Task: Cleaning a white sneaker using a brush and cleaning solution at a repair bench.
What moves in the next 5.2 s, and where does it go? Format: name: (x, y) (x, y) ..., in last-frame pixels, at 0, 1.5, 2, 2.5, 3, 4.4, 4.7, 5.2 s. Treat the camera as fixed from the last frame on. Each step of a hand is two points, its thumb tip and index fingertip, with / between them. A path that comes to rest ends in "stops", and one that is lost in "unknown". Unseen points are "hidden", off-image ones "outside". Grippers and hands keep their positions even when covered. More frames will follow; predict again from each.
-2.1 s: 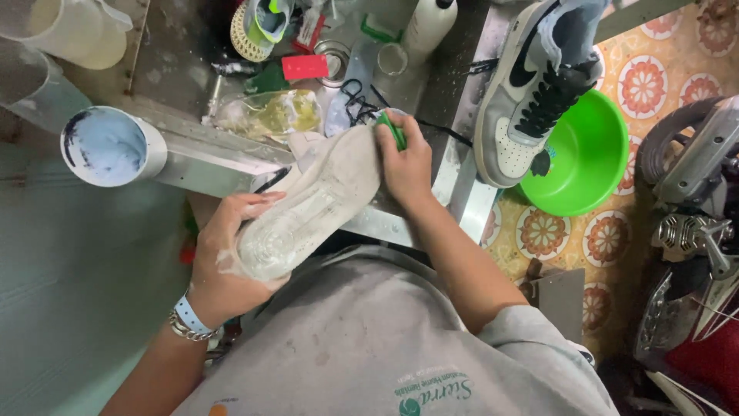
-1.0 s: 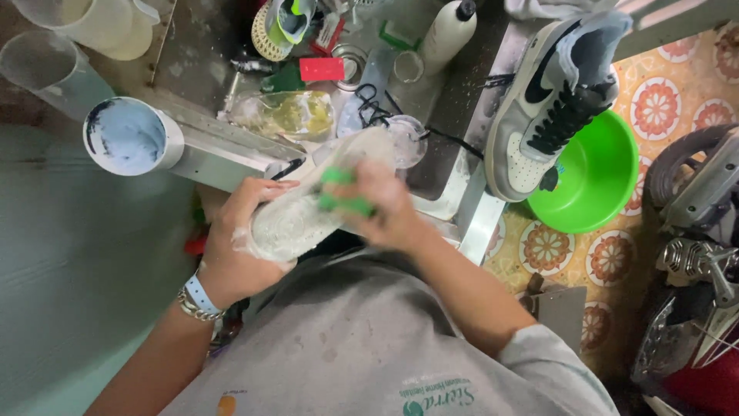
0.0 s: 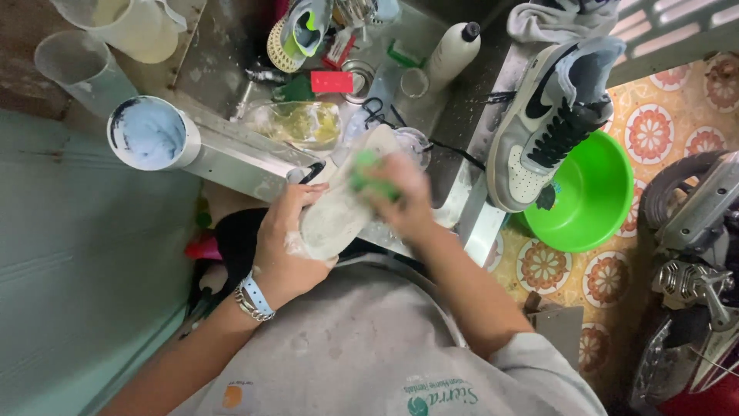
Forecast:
white sneaker without laces: (344, 194) (357, 184) (356, 187) (355, 185) (355, 184) (315, 213) (317, 210) (319, 206)
green scrub brush: (373, 178) (372, 212) (385, 188) (409, 195) (399, 195) (396, 146) (398, 149) (365, 194)
left hand: (334, 243)/(324, 192) (342, 225)/(331, 182) (345, 225)/(331, 187) (343, 224)/(332, 191) (346, 222)/(330, 194) (289, 264)/(264, 216) (288, 262)/(264, 215) (296, 257)/(277, 208)
right hand: (358, 196)/(357, 173) (360, 223)/(362, 201) (374, 197)/(380, 180) (399, 206)/(405, 190) (392, 206)/(394, 192) (377, 155)/(381, 139) (374, 155)/(379, 143) (352, 204)/(358, 184)

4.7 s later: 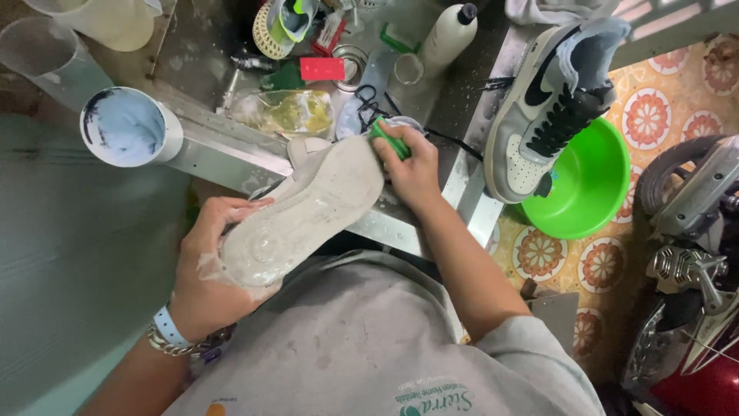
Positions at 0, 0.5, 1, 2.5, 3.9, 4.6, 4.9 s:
white sneaker without laces: (304, 208) (306, 204) (301, 172) (254, 122) (297, 111) (328, 88) (338, 81)
green scrub brush: (389, 140) (355, 187) (388, 121) (371, 77) (371, 77) hidden hidden
black bristle brush with handle: hidden hidden hidden (342, 150) (414, 80) (397, 144) (396, 145)
left hand: (275, 264)/(248, 215) (283, 258)/(261, 207) (295, 222)/(308, 199) (209, 113)/(258, 96) (235, 101)/(268, 91) (271, 74)/(315, 73) (281, 58)/(322, 60)
right hand: (363, 148)/(369, 135) (341, 200)/(347, 179) (374, 133)/(389, 106) (376, 127)/(380, 129) (428, 47)/(424, 55) (409, 154)/(414, 152) (414, 161)/(413, 153)

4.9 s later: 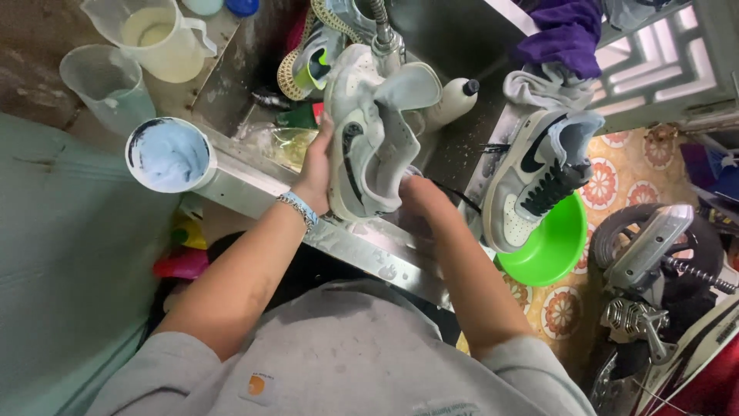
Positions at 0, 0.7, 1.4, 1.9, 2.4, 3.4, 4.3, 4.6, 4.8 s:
white sneaker without laces: (369, 133) (407, 142) (407, 141) (414, 143) (413, 144) (400, 136) (409, 140) (402, 129) (409, 136)
black bristle brush with handle: (400, 189) (411, 197) (443, 181) (419, 202) (428, 195) (395, 205) (419, 186) (397, 193) (405, 189)
left hand: (327, 109)/(355, 112) (400, 118)/(393, 119) (391, 114)/(393, 111) (394, 119)/(402, 118) (392, 120)/(396, 137) (381, 110)/(386, 116) (372, 134)/(387, 113) (386, 111)/(395, 107) (397, 101)/(394, 103)
right hand: (412, 204)/(411, 196) (433, 212)/(431, 202) (452, 213)/(445, 199) (431, 228)/(428, 217) (438, 221)/(436, 205) (404, 229)/(401, 217) (430, 163)/(423, 158) (404, 203)/(400, 194) (419, 176)/(415, 163)

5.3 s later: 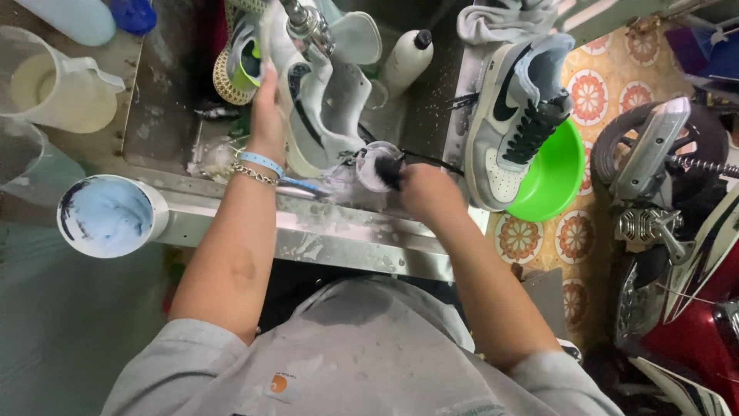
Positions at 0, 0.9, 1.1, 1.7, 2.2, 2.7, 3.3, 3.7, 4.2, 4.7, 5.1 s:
white sneaker without laces: (318, 92) (362, 129) (345, 103) (376, 118) (361, 96) (368, 118) (358, 110) (361, 111) (366, 121) (369, 124) (371, 131)
black bristle brush with handle: (390, 172) (374, 166) (359, 152) (389, 182) (364, 170) (397, 172) (365, 186) (363, 187) (365, 191) (368, 195) (378, 187)
left hand: (277, 57)/(285, 55) (347, 91)/(352, 90) (321, 81)/(325, 84) (339, 121)/(351, 100) (339, 78)/(347, 74) (340, 102)/(345, 103) (329, 106)/(335, 93) (330, 102)/(338, 92) (332, 110)/(345, 95) (344, 111)/(352, 103) (352, 105)/(355, 126)
right hand: (407, 179)/(401, 173) (386, 144)/(381, 138) (368, 153)/(361, 140) (401, 151)/(394, 148) (372, 172)/(373, 178) (394, 176)/(391, 175) (376, 199)/(377, 199) (381, 187)/(377, 186) (432, 168)/(423, 169) (397, 215)/(385, 190) (404, 209)/(394, 186)

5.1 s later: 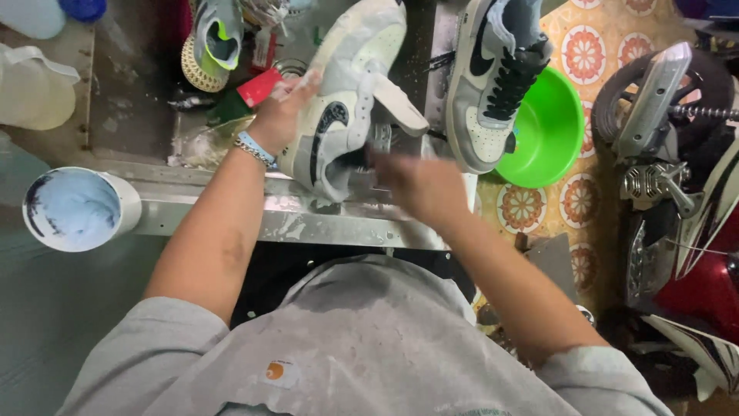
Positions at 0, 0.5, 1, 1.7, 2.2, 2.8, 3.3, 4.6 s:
white sneaker without laces: (343, 102) (337, 103) (344, 103) (338, 89) (329, 71) (338, 86) (319, 70) (315, 95)
black bristle brush with handle: (356, 159) (342, 160) (369, 112) (349, 157) (348, 137) (356, 146) (330, 144) (410, 130)
left hand: (319, 75)/(327, 99) (311, 77)/(327, 78) (307, 64)/(332, 91) (283, 82)/(309, 75) (307, 81)/(313, 66) (301, 93)/(309, 68) (292, 90)/(298, 62) (272, 64)/(297, 61)
right hand: (384, 180)/(373, 157) (374, 165)/(364, 146) (374, 132)/(364, 132) (364, 123)/(357, 118) (339, 101)/(338, 94) (357, 109)/(349, 104) (350, 142)/(346, 146) (423, 171)/(425, 142)

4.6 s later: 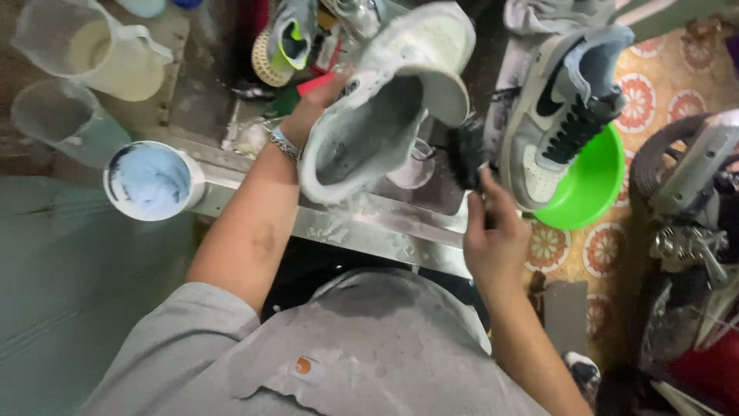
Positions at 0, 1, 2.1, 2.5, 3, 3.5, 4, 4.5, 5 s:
white sneaker without laces: (381, 106) (361, 88) (311, 37) (308, 42) (331, 86) (343, 67) (371, 48) (374, 89) (384, 90)
black bristle brush with handle: (469, 156) (336, 175) (336, 175) (336, 175) hidden hidden hidden hidden hidden
blue and white toothbrush: hidden hidden hidden (393, 159) (179, 159) (194, 183) (262, 94) (434, 153) (432, 169)
left hand: (348, 71)/(370, 72) (329, 42)/(356, 50) (283, 4)/(293, 30) (285, 15)/(280, 34) (313, 71)/(292, 67) (329, 59)/(308, 46) (384, 37)/(379, 23) (349, 61)/(355, 64) (347, 72)/(354, 73)
right hand: (475, 197)/(483, 171) (398, 140)/(396, 128) (341, 154)/(343, 160) (407, 174)/(403, 166) (219, 159)/(207, 151) (205, 171)/(232, 175) (319, 103)/(320, 123) (454, 164)/(453, 154) (448, 184)/(441, 174)

